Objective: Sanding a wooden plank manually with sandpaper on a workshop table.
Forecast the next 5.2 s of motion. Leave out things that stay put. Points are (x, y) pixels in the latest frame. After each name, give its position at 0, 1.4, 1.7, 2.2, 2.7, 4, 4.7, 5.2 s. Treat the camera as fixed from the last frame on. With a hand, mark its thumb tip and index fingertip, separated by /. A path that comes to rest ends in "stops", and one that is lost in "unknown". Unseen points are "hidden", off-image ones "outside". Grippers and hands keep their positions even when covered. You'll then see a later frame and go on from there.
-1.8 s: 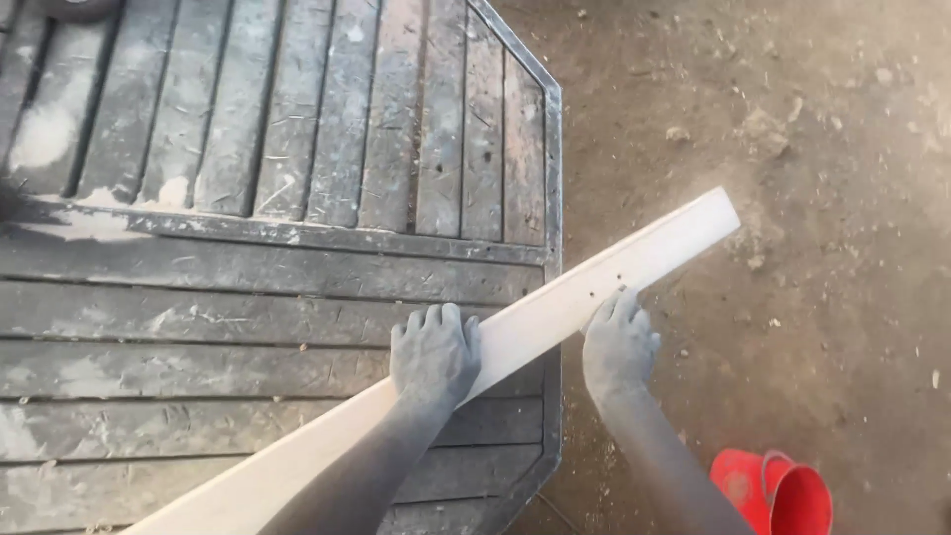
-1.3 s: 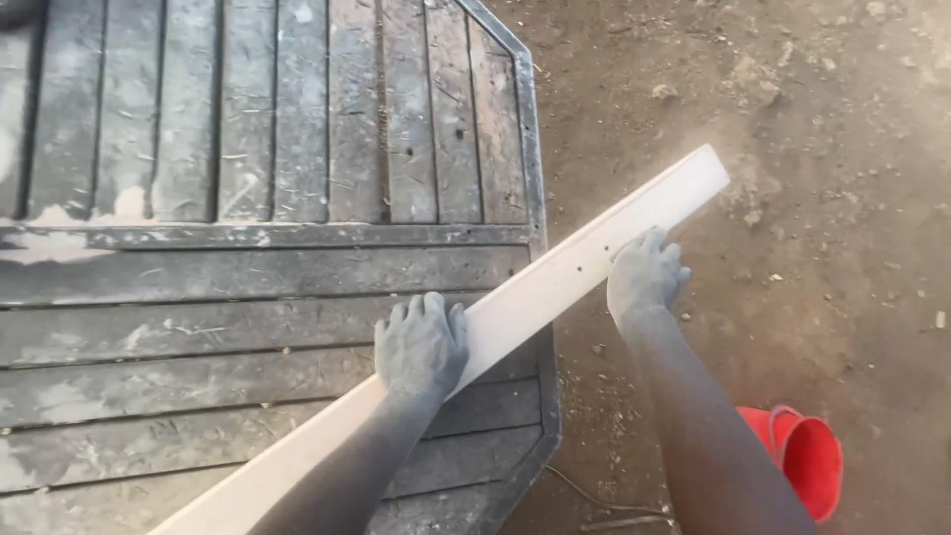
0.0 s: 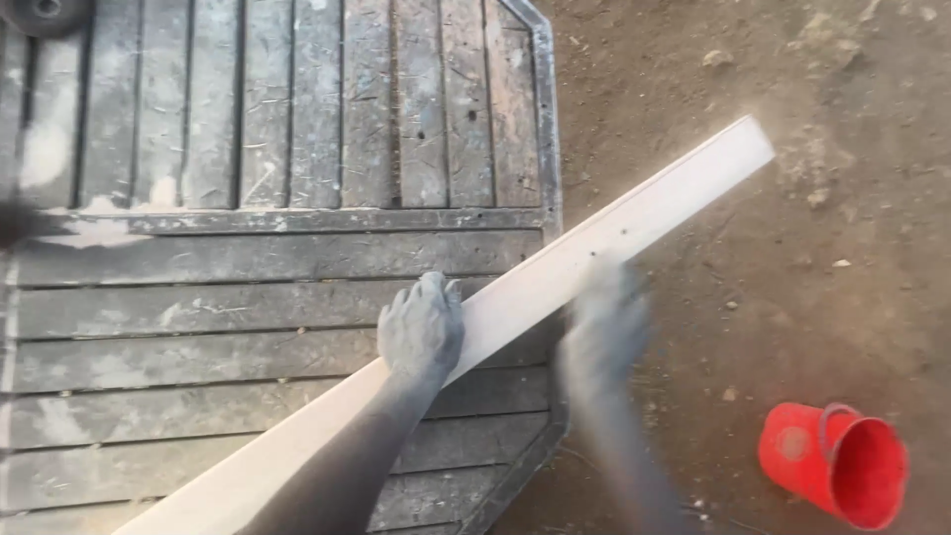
long pale wooden plank: (312, 443) (280, 466) outside outside outside outside outside outside
dark piece of sandpaper: (597, 282) outside (327, 456) outside outside outside (261, 534) outside
left hand: (453, 284)/(445, 296) outside outside outside outside outside (69, 528)/(100, 534) (75, 524)/outside
right hand: (601, 276)/(613, 268) outside (321, 472)/(318, 426) outside outside outside outside/(238, 519) outside

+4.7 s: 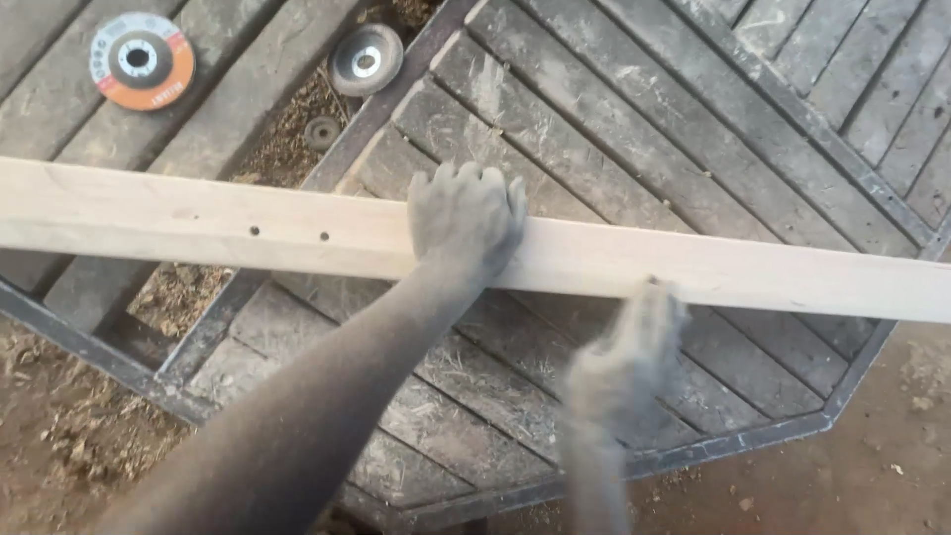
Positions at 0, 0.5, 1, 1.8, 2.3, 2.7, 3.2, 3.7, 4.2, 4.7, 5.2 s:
long pale wooden plank: (498, 250) (497, 250) (492, 252) (493, 250) (495, 250) (492, 250) (489, 251) (486, 249) (496, 249) (532, 250) (535, 252)
dark piece of sandpaper: (651, 309) (583, 288) (581, 302) (575, 299) (580, 300) (590, 303) (571, 300) (527, 287) (669, 298) (827, 346) (760, 306)
left hand: (523, 176)/(493, 206) (514, 178)/(490, 211) (511, 180)/(492, 206) (511, 179)/(494, 199) (511, 179)/(494, 201) (510, 175)/(493, 200) (511, 179)/(491, 194) (510, 184)/(494, 197) (515, 187)/(495, 206) (517, 140)/(485, 183) (530, 136)/(490, 189)
right hand: (613, 346)/(643, 281) (573, 321)/(562, 269) (555, 308)/(603, 262) (549, 332)/(547, 279) (552, 328)/(547, 281) (570, 340)/(556, 277) (543, 333)/(536, 281) (511, 324)/(489, 280) (623, 332)/(642, 264) (813, 363)/(852, 347) (790, 286)/(774, 310)

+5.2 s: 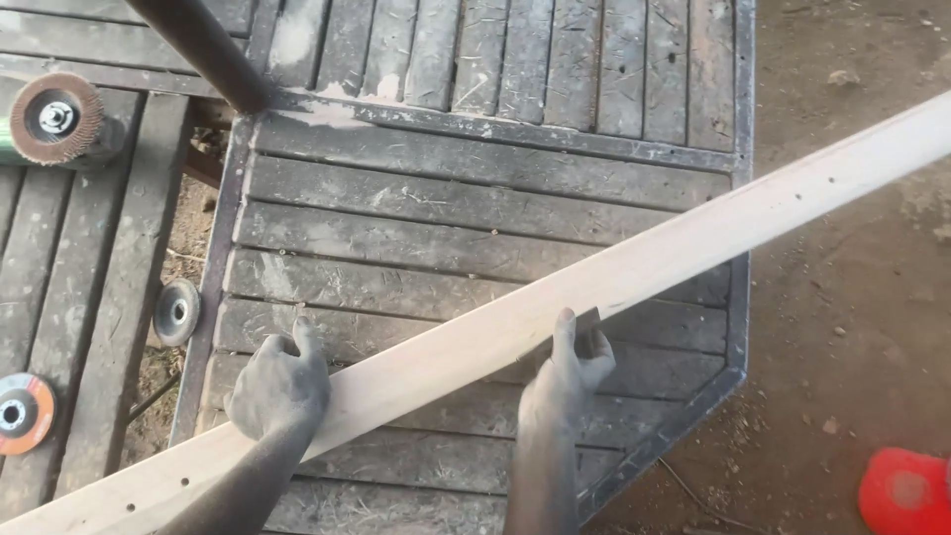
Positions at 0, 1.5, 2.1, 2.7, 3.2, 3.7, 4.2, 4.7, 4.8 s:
long pale wooden plank: (364, 394) (489, 333) (492, 330) (486, 335) (490, 331) (462, 347) (377, 393) (358, 393) (357, 391)
dark piece of sandpaper: (568, 339) (582, 319) (585, 331) (559, 361) (541, 364) (538, 361) (527, 378) (563, 399) (546, 372)
left hand: (295, 320)/(303, 364) (542, 248)/(507, 282) (544, 250)/(508, 279) (529, 256)/(505, 281) (548, 257)/(511, 286) (548, 255)/(513, 279) (385, 388)/(357, 374) (128, 441)/(143, 459) (134, 433)/(151, 453)
right hand: (571, 316)/(591, 329) (632, 290)/(633, 308) (622, 298)/(623, 318) (595, 329)/(598, 350) (566, 343)/(579, 356) (565, 344)/(584, 353) (544, 355)/(569, 351) (607, 343)/(589, 358) (572, 302)/(560, 316)

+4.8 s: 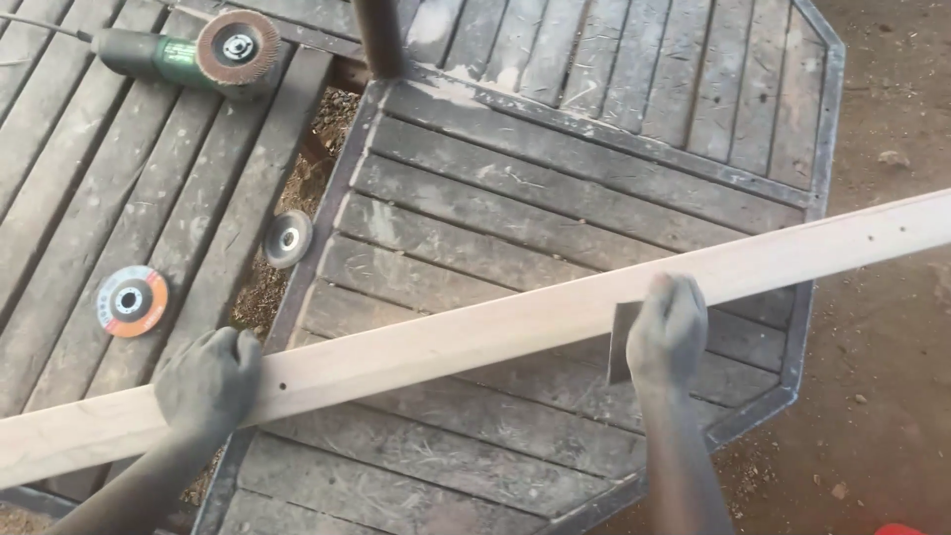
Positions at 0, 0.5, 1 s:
long pale wooden plank: (431, 342) (428, 352) (413, 354)
dark piece of sandpaper: (630, 340) (331, 329) (358, 327)
left hand: (240, 335)/(242, 360) (219, 344)/(219, 350) (222, 339)/(219, 341)
right hand: (670, 277)/(649, 292) (259, 300)/(291, 304) (300, 296)/(324, 306)

